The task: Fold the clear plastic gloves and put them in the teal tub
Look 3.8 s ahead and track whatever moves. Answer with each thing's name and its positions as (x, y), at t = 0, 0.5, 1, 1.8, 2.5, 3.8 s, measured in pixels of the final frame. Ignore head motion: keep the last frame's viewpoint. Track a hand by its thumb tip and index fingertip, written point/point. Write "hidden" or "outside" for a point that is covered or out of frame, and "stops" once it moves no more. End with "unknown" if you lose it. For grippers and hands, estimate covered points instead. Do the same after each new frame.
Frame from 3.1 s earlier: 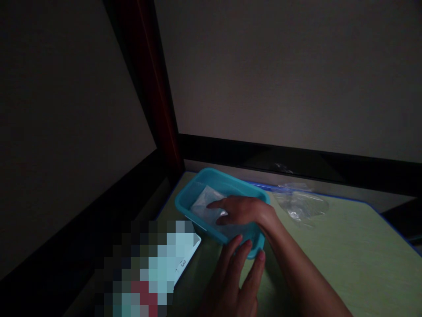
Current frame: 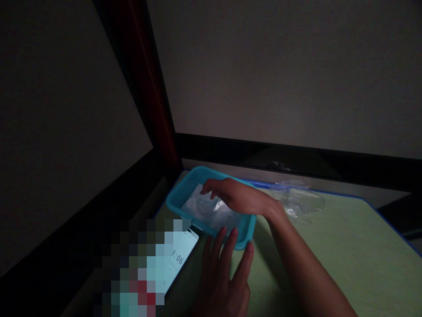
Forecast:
clear plastic glove: (297, 200) (297, 200) (297, 200) (301, 204) (292, 235) (286, 315)
right hand: (223, 197)/(201, 195) (215, 192)/(202, 192) (230, 208)/(217, 202) (285, 225)/(280, 215) (285, 290)/(277, 263) outside/(289, 308)

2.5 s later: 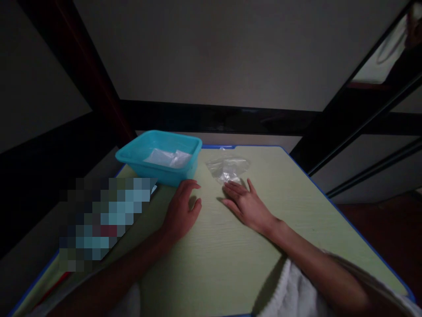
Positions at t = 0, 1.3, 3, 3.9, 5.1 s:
clear plastic glove: (228, 169) (222, 213) (228, 224) (230, 214) (231, 255)
left hand: (196, 198)/(201, 190) (214, 230)/(219, 206) (202, 201)/(206, 206) (202, 189)/(195, 178) (212, 245)/(216, 188)
right hand: (223, 201)/(220, 191) (230, 215)/(223, 207) (245, 186)/(238, 188) (250, 188)/(257, 176) (244, 216)/(233, 180)

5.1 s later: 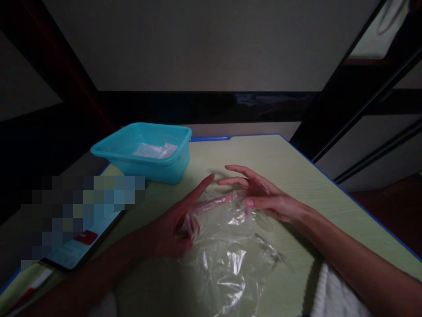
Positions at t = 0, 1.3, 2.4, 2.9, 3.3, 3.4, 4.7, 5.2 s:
clear plastic glove: (228, 255) (225, 256) (224, 255) (217, 246) (214, 245) (211, 244) (218, 219) (215, 194)
left hand: (204, 244)/(208, 179) (210, 209)/(208, 177) (211, 210)/(203, 180) (203, 199)/(200, 182) (199, 197)/(194, 174) (198, 194)/(192, 170) (203, 206)/(205, 210) (198, 220)/(203, 220)
right hand: (241, 207)/(226, 168) (228, 201)/(224, 198) (228, 202)/(226, 205) (228, 201)/(225, 205) (229, 201)/(225, 205) (229, 202)/(227, 205) (235, 200)/(233, 211) (247, 226)/(245, 232)

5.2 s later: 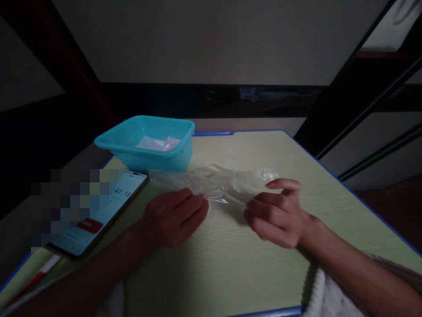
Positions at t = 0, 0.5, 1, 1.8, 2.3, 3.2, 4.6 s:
clear plastic glove: (219, 187) (213, 195) (211, 195) (236, 237) (243, 242) (235, 250) (239, 244)
left hand: (202, 212)/(207, 213) (203, 220)/(209, 220) (209, 229)/(206, 242) (224, 264)/(238, 224) (231, 294)/(246, 234) (204, 192)/(204, 169) (203, 192)/(207, 164)
right hand: (251, 219)/(248, 225) (242, 212)/(242, 221) (240, 214)/(230, 230) (243, 193)/(229, 184) (256, 175)/(244, 172) (224, 227)/(213, 227) (219, 247)/(203, 205)

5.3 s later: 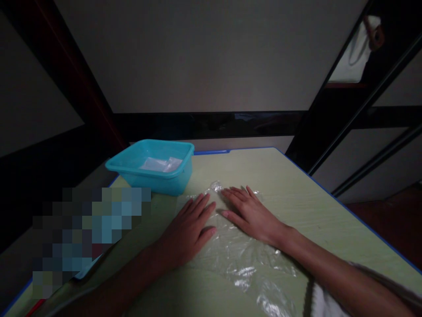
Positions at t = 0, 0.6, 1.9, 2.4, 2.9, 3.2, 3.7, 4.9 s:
clear plastic glove: (234, 246) (236, 245) (232, 241) (231, 243) (232, 243) (231, 243) (230, 243) (229, 228)
left hand: (213, 229)/(217, 207) (214, 229)/(218, 207) (210, 228)/(210, 206) (214, 218)/(212, 195) (218, 225)/(213, 196) (214, 225)/(210, 198) (204, 228)/(200, 200) (220, 234)/(215, 204)
right hand: (220, 214)/(218, 193) (218, 216)/(213, 196) (220, 204)/(219, 185) (219, 208)/(211, 189) (218, 212)/(213, 191) (218, 212)/(212, 191) (220, 210)/(213, 190) (217, 223)/(214, 197)

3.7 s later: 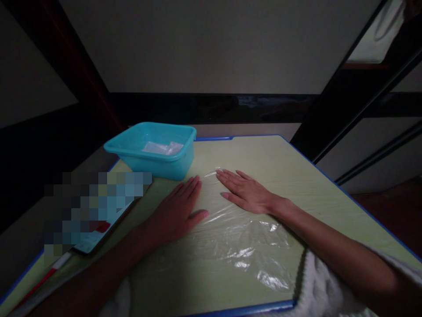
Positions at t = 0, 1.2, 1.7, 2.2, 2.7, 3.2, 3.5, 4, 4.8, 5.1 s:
clear plastic glove: (231, 225) (231, 212) (234, 211) (235, 208) (233, 205) stops
left hand: (206, 211)/(202, 185) (222, 217)/(217, 189) (222, 221)/(217, 192) (222, 222)/(218, 192) (220, 220)/(217, 191) (221, 221)/(218, 189) (229, 231)/(233, 201) (239, 266)/(250, 225) (243, 227)/(246, 206) (238, 226)/(235, 195)
right hand: (222, 195)/(216, 175) (220, 207)/(217, 183) (232, 188)/(226, 170) (235, 185)/(230, 167) (240, 219)/(227, 183) (272, 216)/(251, 175) (256, 236)/(233, 183) (272, 251)/(237, 193) (277, 253)/(238, 193) (276, 251)/(238, 193)

